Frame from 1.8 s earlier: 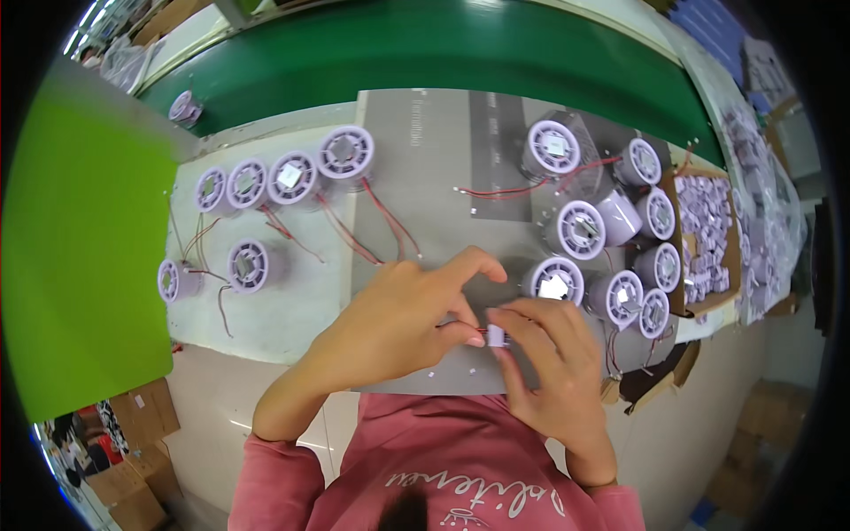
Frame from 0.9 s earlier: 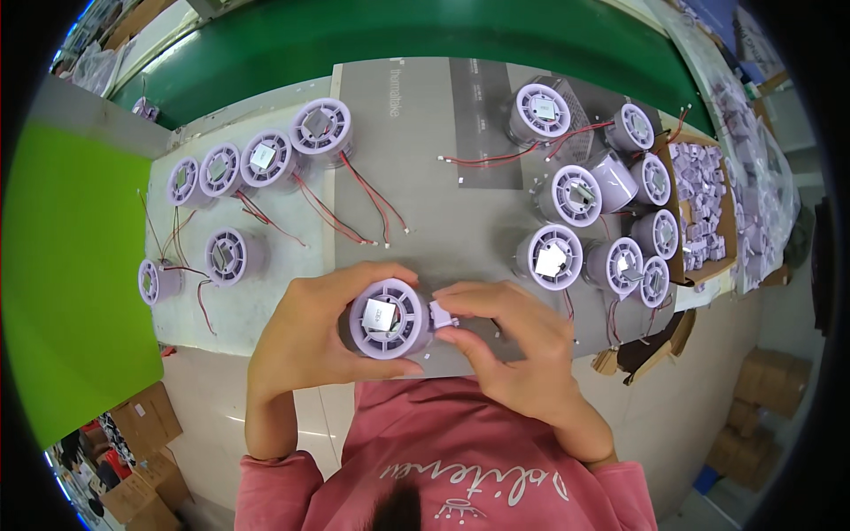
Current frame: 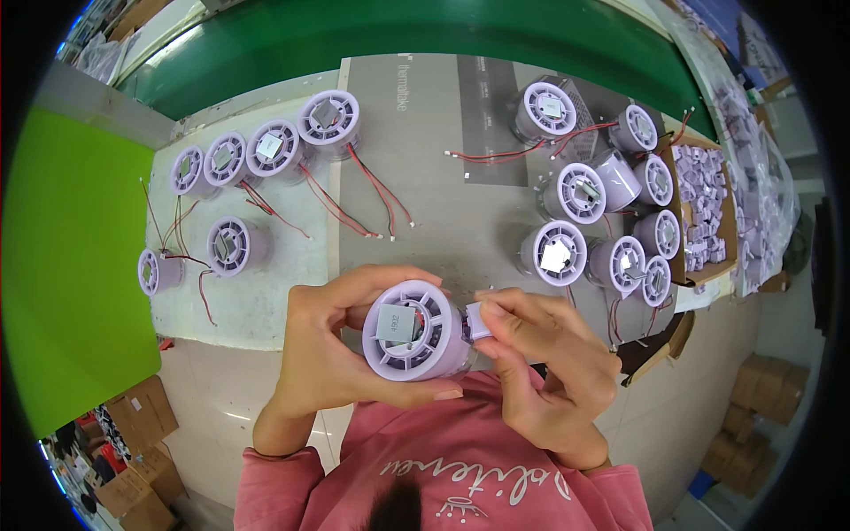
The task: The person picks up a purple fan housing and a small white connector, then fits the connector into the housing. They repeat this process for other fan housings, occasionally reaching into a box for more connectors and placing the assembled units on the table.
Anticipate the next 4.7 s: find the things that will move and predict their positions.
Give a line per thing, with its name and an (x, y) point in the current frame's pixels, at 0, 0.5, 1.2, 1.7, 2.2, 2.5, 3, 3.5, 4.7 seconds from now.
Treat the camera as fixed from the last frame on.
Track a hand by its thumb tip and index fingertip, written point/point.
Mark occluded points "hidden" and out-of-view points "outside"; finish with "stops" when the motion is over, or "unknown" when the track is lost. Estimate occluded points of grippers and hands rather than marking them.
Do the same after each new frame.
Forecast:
purple fan housing with wires: (414, 332) (396, 324) (379, 371) (411, 339) (521, 298) (533, 297) (492, 279) (545, 302) (547, 310)
small pale purple connector: (477, 320) (461, 306) (453, 358) (455, 325) (578, 283) (595, 278) (609, 275) hidden hidden
left hand: (452, 386)/(429, 284) (451, 366)/(420, 266) (428, 383)/(409, 304) (441, 391)/(401, 260) (521, 332)/(516, 234) (525, 312)/(548, 243) (513, 308)/(531, 214) (528, 306)/(591, 254) (551, 288)/(604, 262)
right hand: (490, 337)/(485, 301) (479, 322)/(465, 292) (461, 371)/(459, 367) (490, 338)/(500, 315) (591, 314)/(605, 293) (602, 301)/(621, 292) (602, 316)/(633, 297) (604, 297)/(630, 282) (610, 292)/(631, 293)

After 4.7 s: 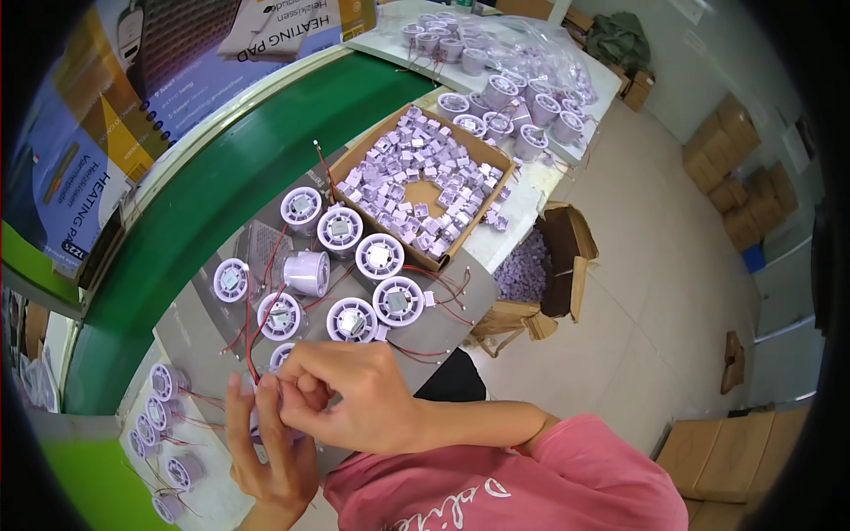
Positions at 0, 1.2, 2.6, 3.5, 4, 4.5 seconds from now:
purple fan housing with wires: (272, 422) (273, 420) (106, 261) (126, 288) stops
purple fan housing with wires: (531, 142) (531, 142) (530, 143) (273, 335) (238, 430) (272, 456)
small pale purple connector: hidden hidden hidden (257, 416) (262, 461) (249, 469)
left hand: (282, 401)/(261, 379) (302, 439)/(232, 380) (117, 278)/(101, 247) (260, 458)/(218, 423) (265, 467)/(249, 454) (250, 480)/(253, 481)
right hand: (290, 387)/(289, 381) (296, 393)/(283, 378) (523, 155)/(547, 134) (262, 357)/(235, 295) (237, 475)/(215, 395) (258, 470)/(241, 426)

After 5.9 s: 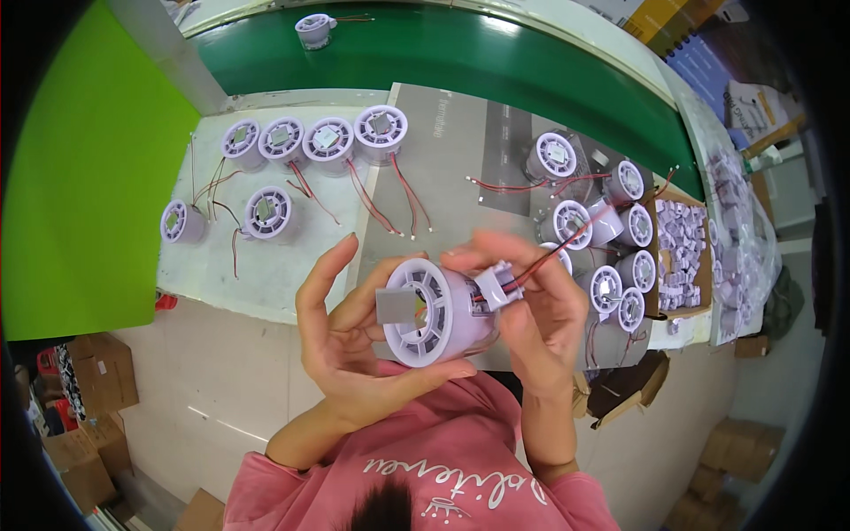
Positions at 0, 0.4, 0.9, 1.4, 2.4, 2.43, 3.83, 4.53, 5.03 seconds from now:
purple fan housing with wires: (436, 313) (455, 315) (452, 307) (420, 283) (477, 266) (475, 266) (501, 260) (505, 264) (516, 267)
small pale purple connector: (497, 285) (519, 292) (510, 278) (477, 248) (409, 299) (408, 296) (435, 278) (434, 273) (444, 279)
left hand: (468, 372)/(340, 237) (483, 378)/(360, 231) (487, 378)/(352, 230) (453, 345)/(337, 227) (391, 326)/(395, 274) (389, 322)/(392, 272) (430, 321)/(417, 251) (433, 311)/(407, 243) (449, 318)/(415, 251)
right hand: (496, 317)/(478, 234) (504, 327)/(524, 254) (515, 300)/(560, 270) (443, 340)/(449, 249) (494, 310)/(444, 228) (495, 307)/(441, 226) (555, 257)/(447, 197) (538, 288)/(471, 179) (514, 334)/(483, 183)

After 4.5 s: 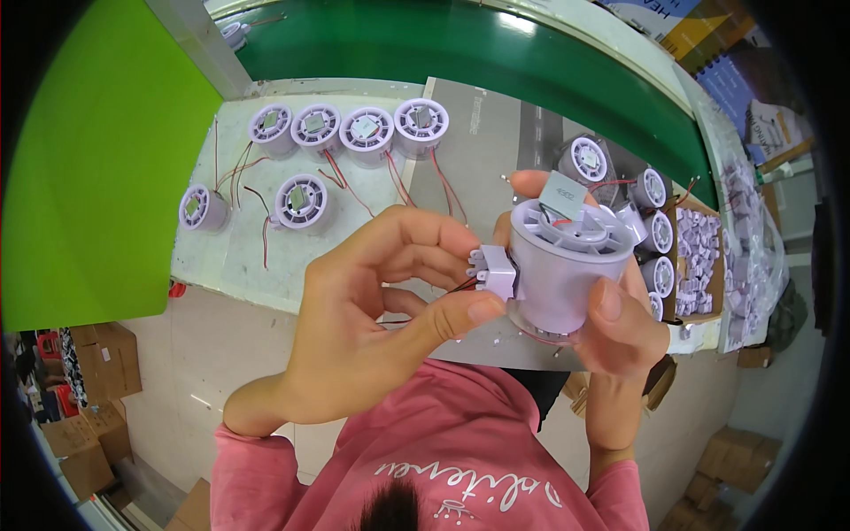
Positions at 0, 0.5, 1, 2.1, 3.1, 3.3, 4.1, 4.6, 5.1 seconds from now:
purple fan housing with wires: (564, 265) (575, 269) (553, 282) (518, 294) (458, 249) (506, 237) (337, 275) (421, 248) (509, 258)
small pale purple connector: (493, 271) (502, 278) (473, 300) (449, 307) (407, 293) (454, 277) (406, 295) (368, 308) (434, 298)
left hand: (492, 308)/(464, 240) (506, 316)/(473, 249) (453, 317)/(444, 282) (415, 336)/(418, 288) (408, 330)/(376, 257) (446, 282)/(432, 214) (138, 312)/(115, 279) (394, 368)/(282, 206) (446, 330)/(325, 199)
right hand: (613, 289)/(522, 180) (587, 332)/(534, 184) (483, 342)/(519, 204) (451, 338)/(476, 237) (425, 359)/(440, 187) (465, 338)/(482, 176) (355, 287)/(331, 227) (412, 428)/(393, 169) (446, 381)/(473, 180)

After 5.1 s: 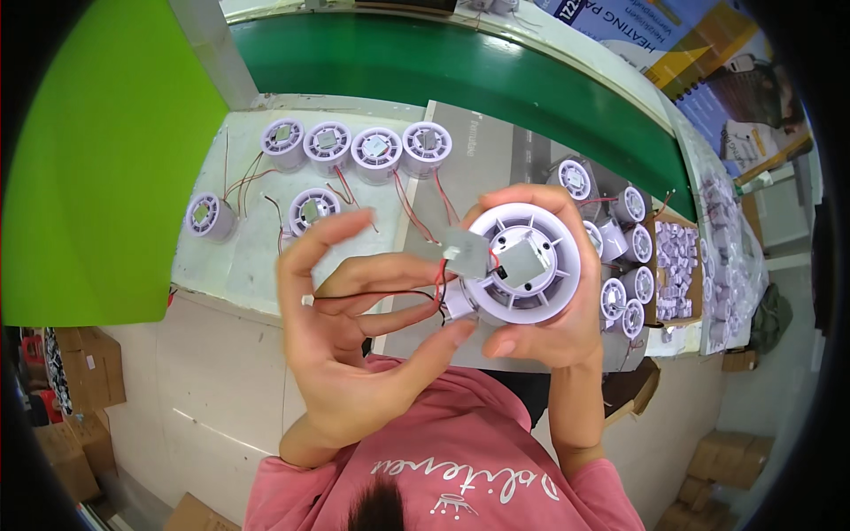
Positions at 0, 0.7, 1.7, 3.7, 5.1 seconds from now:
purple fan housing with wires: (519, 264) (503, 279) (554, 333) (688, 371) (584, 285)
small pale purple connector: (457, 299) (440, 318) hidden hidden hidden
left hand: (464, 328)/(362, 211) (462, 353)/(437, 305) (417, 312)/(408, 254) unknown
right hand: (467, 372)/(489, 199) (546, 354)/(505, 191) (529, 383)/(562, 285) (689, 381)/(691, 365) (701, 351)/(708, 344)

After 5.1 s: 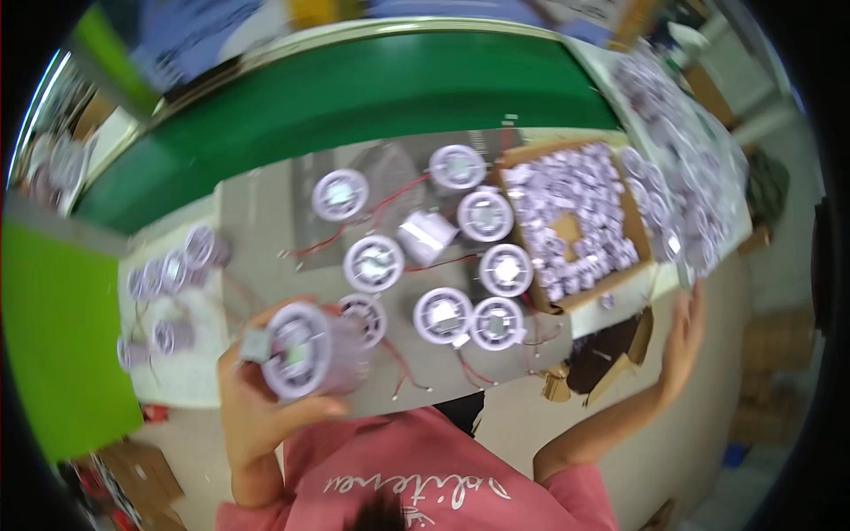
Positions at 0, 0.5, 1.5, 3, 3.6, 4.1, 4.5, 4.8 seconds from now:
purple fan housing with wires: (313, 350) (300, 390) (311, 386) (273, 418) (283, 430) (286, 432) (284, 425) (288, 425)
small pale purple connector: hidden (285, 412) (322, 404) (314, 420) (330, 432) (336, 430) (332, 423) (335, 420)
left hand: (349, 411)/(299, 306) (306, 441)/(268, 371) (291, 464)/(243, 389) (332, 462)/(269, 370) (348, 485)/(276, 381) (354, 477)/(273, 383) (346, 477)/(275, 376) (350, 486)/(279, 371)
right hand: (668, 290)/(679, 272) (301, 444)/(344, 289) (328, 339)/(293, 317) (327, 438)/(310, 413) (328, 444)/(324, 433) (332, 438)/(335, 429) (336, 436)/(343, 416) (343, 424)/(343, 398)

